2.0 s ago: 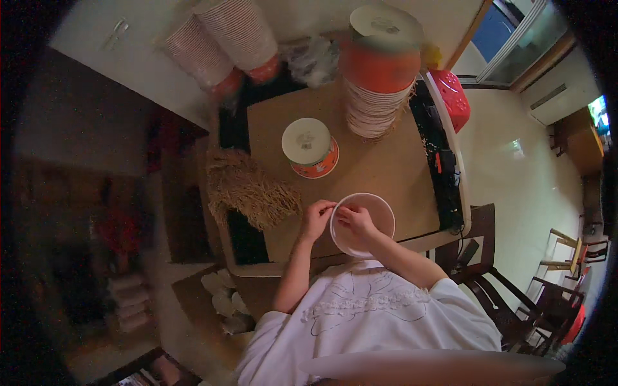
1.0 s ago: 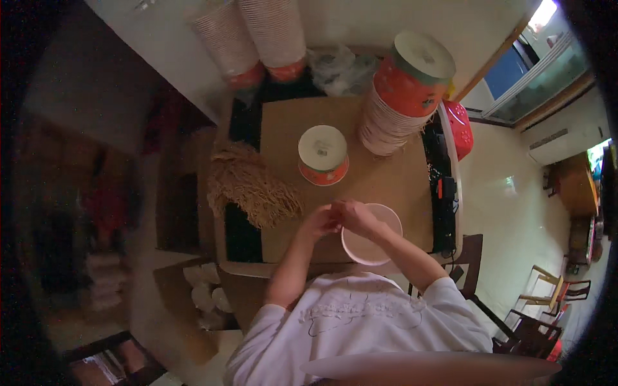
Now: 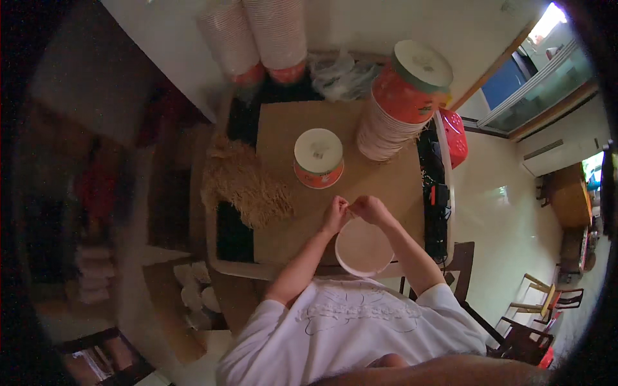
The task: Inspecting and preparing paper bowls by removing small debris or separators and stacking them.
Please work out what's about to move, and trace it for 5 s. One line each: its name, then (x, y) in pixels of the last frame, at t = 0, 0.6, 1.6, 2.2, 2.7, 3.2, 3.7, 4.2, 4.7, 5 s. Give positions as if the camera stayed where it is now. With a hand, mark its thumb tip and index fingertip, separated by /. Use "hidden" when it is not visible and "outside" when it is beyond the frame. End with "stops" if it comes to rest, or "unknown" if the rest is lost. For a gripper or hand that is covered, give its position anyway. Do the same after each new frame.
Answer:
piece of brown twine: (349, 207) (357, 209) (352, 210) (350, 215) stops
left hand: (345, 203)/(344, 203) (355, 211)/(355, 212) (349, 209)/(348, 207) (346, 214)/(346, 209) (348, 220)/(348, 216) (350, 222)/(350, 217) (347, 217)/(349, 220) stops
right hand: (356, 208)/(359, 208) (359, 201)/(360, 202) (360, 200)/(361, 204) (357, 218)/(355, 217) (359, 218)/(357, 217) (358, 216)/(357, 216) (359, 218)/(357, 218) (356, 221)/(356, 218) (360, 226)/(355, 220) (357, 221)/(355, 218)

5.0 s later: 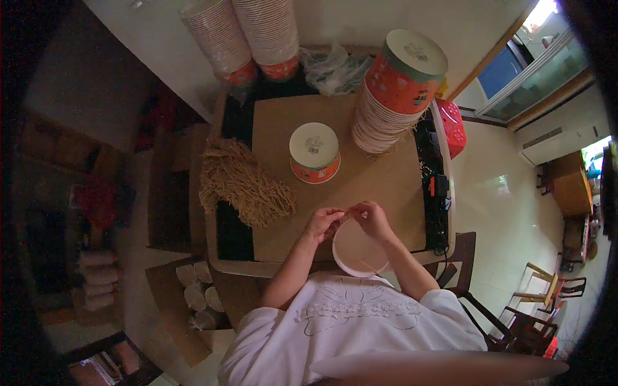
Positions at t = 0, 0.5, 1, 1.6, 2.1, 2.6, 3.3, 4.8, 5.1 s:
piece of brown twine: (346, 212) (347, 212) (344, 214) (344, 212) (343, 213) (343, 213) (344, 208) (357, 210) (360, 212)
left hand: (341, 213)/(345, 212) (341, 213)/(346, 211) (338, 214)/(339, 211) (343, 218)/(344, 213) (339, 216)/(339, 217) (339, 215)/(341, 212) (339, 207)/(339, 207) (353, 209)/(353, 209) (356, 210)/(354, 210)

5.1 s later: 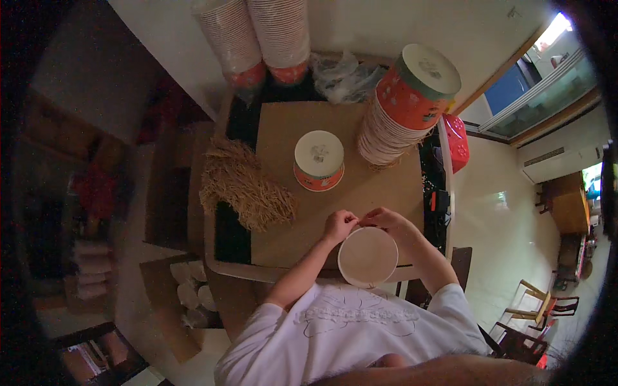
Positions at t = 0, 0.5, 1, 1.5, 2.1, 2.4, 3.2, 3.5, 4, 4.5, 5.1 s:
orange printed paper bucket: (368, 256) (370, 258) (367, 255) (366, 258) (368, 258) (361, 251) (357, 251) (376, 224) (465, 70) (433, 67) (418, 84)
left hand: (356, 220)/(354, 220) (357, 224)/(357, 220) (361, 222)/(361, 220) (358, 218)/(358, 219) (359, 220)/(357, 219) (335, 217)/(332, 218) (342, 241)/(348, 229) (364, 253)/(378, 227) (449, 175)/(470, 148) (431, 147)/(440, 130) (422, 159)/(430, 139)
right hand: (364, 221)/(362, 225) (370, 229)/(372, 232) (376, 226)/(369, 225) (372, 228)/(368, 228) (369, 228)/(370, 232) (387, 229)/(387, 231) (381, 227)/(376, 227) (423, 212)/(417, 207) (523, 121)/(525, 116) (489, 83)/(486, 76) (468, 84)/(467, 80)

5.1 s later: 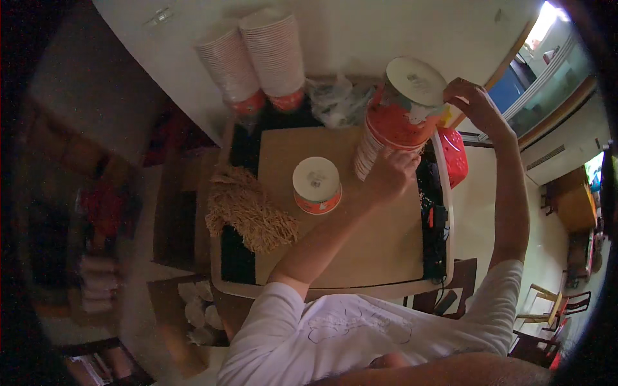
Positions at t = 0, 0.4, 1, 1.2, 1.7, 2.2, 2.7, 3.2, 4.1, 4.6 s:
orange printed paper bucket: (317, 184) (317, 184) (317, 184) (317, 184) (332, 189) (312, 190) (314, 185) (317, 186) (332, 209) (349, 250)
left hand: (412, 178)/(418, 159) (400, 183)/(408, 163) (392, 207)/(401, 194) (332, 215)/(330, 210) (308, 186)/(308, 181) (289, 186)/(291, 185) (288, 177)/(293, 177) (284, 184)/(293, 184) (302, 202)/(305, 203) (313, 237)/(320, 237)
right hand: (452, 101)/(450, 96) (442, 110)/(437, 98) (434, 124)/(427, 104) (392, 189)/(390, 180) (366, 193)/(362, 191) (334, 195)/(335, 196) (333, 191)/(336, 187) (340, 184)/(340, 184) (354, 192)/(353, 193) (359, 225)/(357, 224)

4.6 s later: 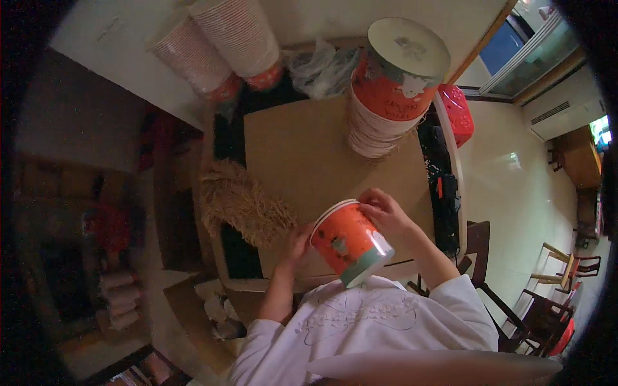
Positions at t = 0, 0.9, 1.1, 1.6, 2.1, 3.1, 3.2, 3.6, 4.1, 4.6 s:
orange printed paper bucket: (351, 243) (358, 268) (356, 267) (355, 264) (355, 259) (335, 212) (337, 210) (361, 213) (360, 216) (355, 225)
orange printed paper bucket: (331, 207) hidden hidden hidden (345, 222) (316, 162) (313, 153) (278, 133) (287, 142) (287, 142)
left hand: (313, 226)/(320, 225) (342, 229)/(342, 227) (341, 240)/(343, 236) (344, 225)/(350, 229) (343, 229)/(345, 234) (307, 175)/(303, 177) (298, 168)/(296, 171) (287, 158)/(291, 150) (322, 210)/(315, 200) (328, 241)/(320, 229)
right hand: (361, 210)/(358, 208) (351, 243)/(345, 236) (356, 240)/(354, 232) (348, 238)/(345, 230) (357, 237)/(352, 232) (347, 239)/(339, 231) (348, 240)/(341, 232) (363, 250)/(360, 244) (396, 218)/(399, 209) (387, 228)/(387, 217)

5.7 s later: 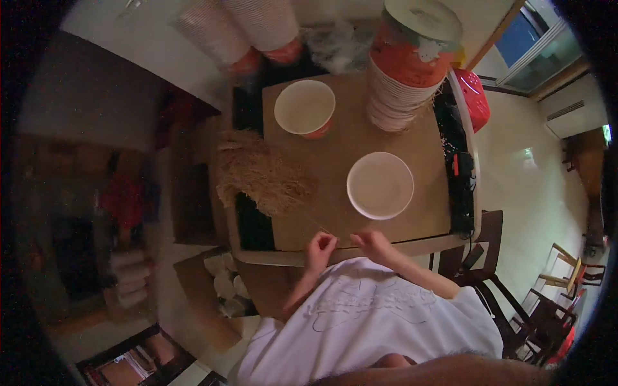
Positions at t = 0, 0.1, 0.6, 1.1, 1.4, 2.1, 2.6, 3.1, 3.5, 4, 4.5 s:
orange printed paper bucket: (380, 185) (380, 185) (380, 185) (380, 185) (380, 185) (383, 201) stops
piece of brown twine: (318, 224) (320, 228) (364, 201) (369, 190) (362, 177) (356, 187) (354, 190) (355, 188) (357, 191) (349, 191) (356, 201)
left hand: (334, 239)/(333, 239) (342, 246)/(341, 246) (323, 256)/(320, 256) (320, 266)/(319, 265) (335, 186)/(334, 181) (347, 187)/(348, 180) (345, 192)/(351, 182) (348, 190)/(352, 184) (351, 190)/(352, 188) (345, 190)/(348, 191) (346, 196)/(344, 195)
right hand: (353, 240)/(353, 240) (337, 240)/(339, 242) (381, 165)/(376, 170) (382, 170)/(375, 174) (372, 169)/(371, 174) (364, 189)/(359, 187) (361, 190)/(358, 190) (360, 188)/(358, 191) (362, 191)/(360, 192) (357, 185)/(352, 191) (367, 195)/(365, 198)

